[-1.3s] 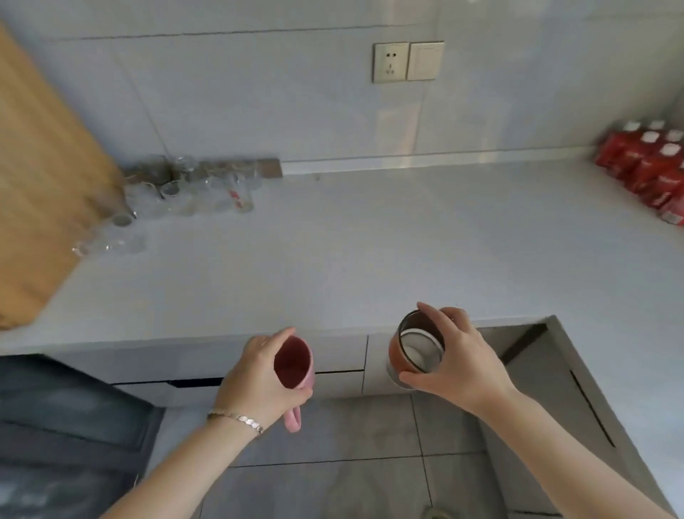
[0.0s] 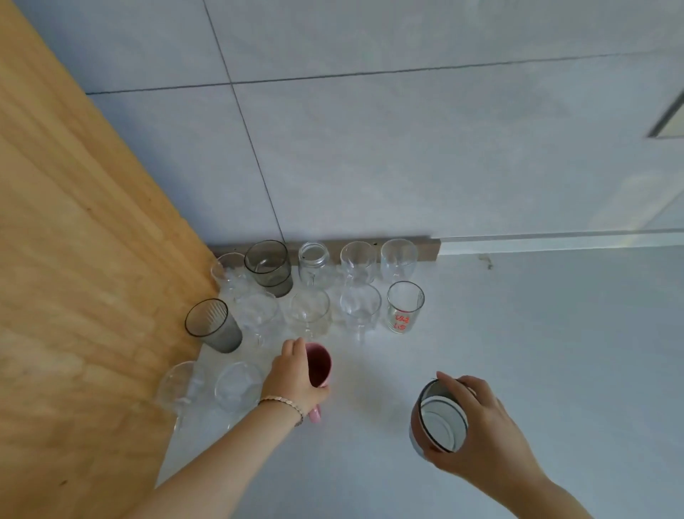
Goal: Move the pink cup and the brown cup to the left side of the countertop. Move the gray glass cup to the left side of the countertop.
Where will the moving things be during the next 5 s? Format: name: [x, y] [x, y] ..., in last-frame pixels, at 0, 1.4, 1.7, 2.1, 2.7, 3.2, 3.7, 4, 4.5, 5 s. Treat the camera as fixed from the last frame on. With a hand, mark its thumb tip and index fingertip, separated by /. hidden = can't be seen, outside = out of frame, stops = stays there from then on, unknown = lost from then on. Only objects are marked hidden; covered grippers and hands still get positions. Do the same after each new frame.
pink mug: [316, 370] hidden hidden hidden hidden hidden hidden hidden [307, 381] [307, 381]
brown and orange cup: [438, 421] hidden hidden hidden hidden hidden hidden [352, 364] stops
gray ribbed glass cup: hidden hidden hidden hidden hidden hidden hidden outside outside [460, 410]
left hand: [330, 386]/[307, 340] outside outside unknown
right hand: [417, 450]/[431, 370] outside unknown

